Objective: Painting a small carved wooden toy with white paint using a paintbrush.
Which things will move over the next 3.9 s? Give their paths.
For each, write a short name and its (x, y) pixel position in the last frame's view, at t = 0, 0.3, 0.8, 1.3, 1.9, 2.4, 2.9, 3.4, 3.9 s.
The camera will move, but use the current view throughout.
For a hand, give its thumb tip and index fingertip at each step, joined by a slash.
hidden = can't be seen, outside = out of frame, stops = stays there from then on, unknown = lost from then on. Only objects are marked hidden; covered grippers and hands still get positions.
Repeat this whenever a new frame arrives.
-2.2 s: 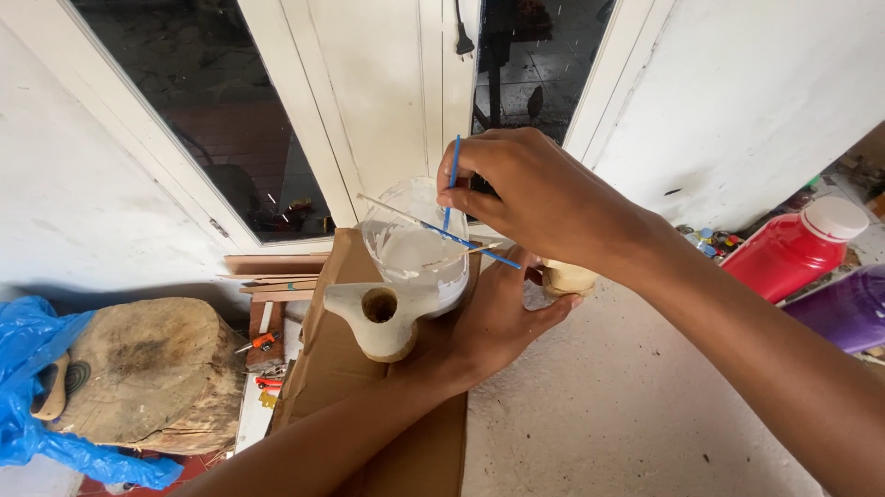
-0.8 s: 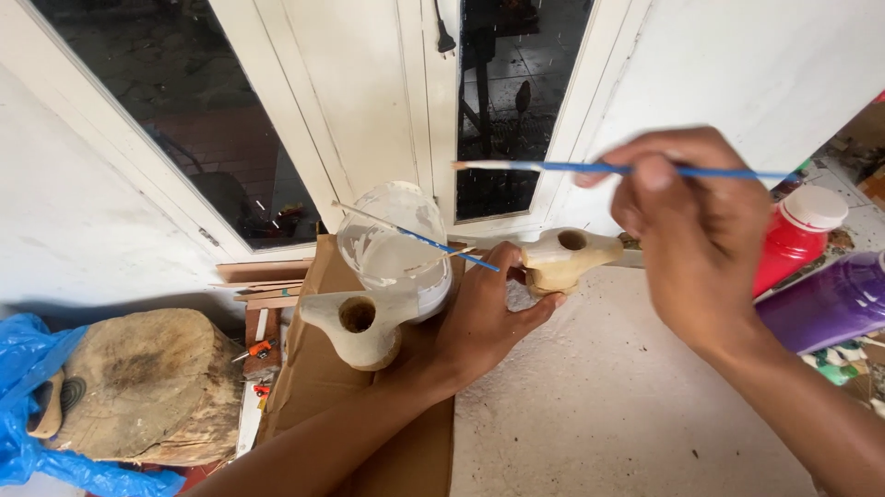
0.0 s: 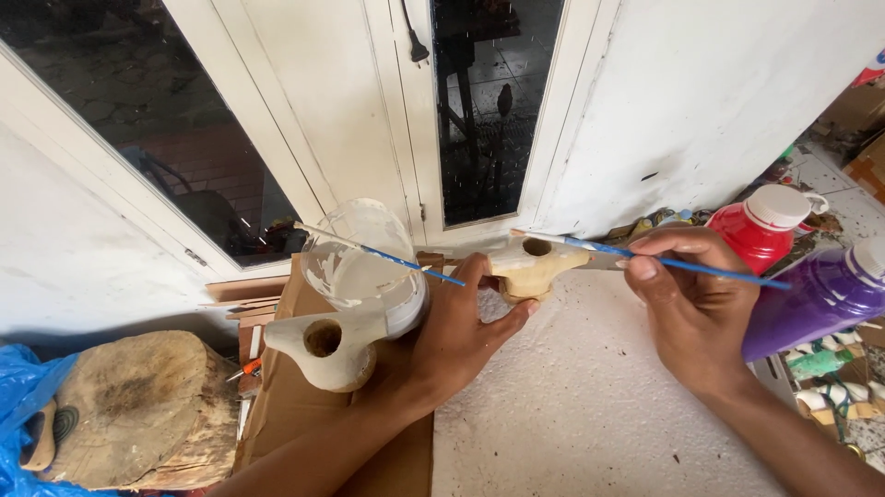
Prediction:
blue-handled paintbrush: (650, 260) (671, 255) (695, 273) (715, 285) (722, 289) (723, 293) (719, 288) (732, 286) (657, 311)
right hand: (639, 261)/(642, 251) (665, 254)/(661, 248) (682, 267)/(674, 265) (686, 272)/(673, 270) (698, 276)/(686, 274) (696, 286)/(683, 280) (684, 275)/(671, 276) (698, 267)/(688, 268) (635, 304)/(624, 294)

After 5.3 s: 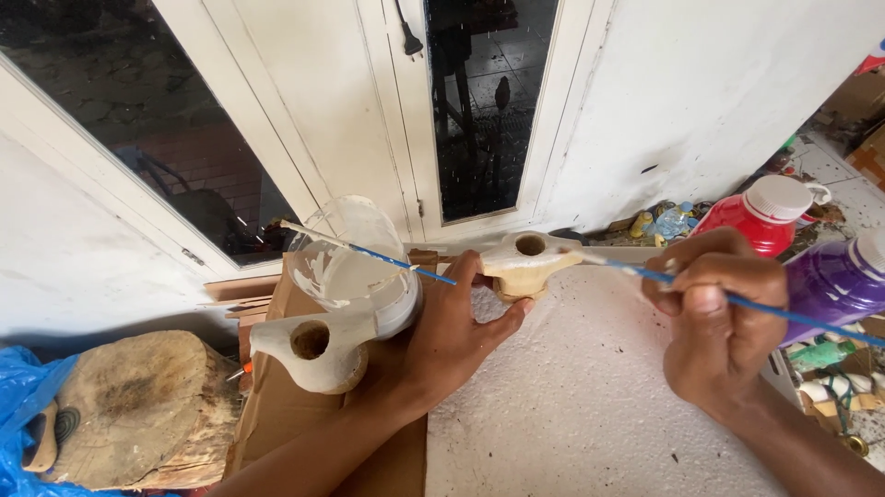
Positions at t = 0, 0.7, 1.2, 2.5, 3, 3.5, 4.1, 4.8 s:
blue-handled paintbrush: (730, 298) (722, 297) (730, 297) (716, 299) (728, 281) (738, 283) (628, 329) (710, 267)
right hand: (697, 276)/(692, 280) (696, 279)/(679, 276) (709, 278)/(688, 279) (689, 281)/(672, 278) (709, 262)/(693, 265) (722, 261)/(694, 278) (614, 301)/(601, 313) (685, 255)/(665, 252)

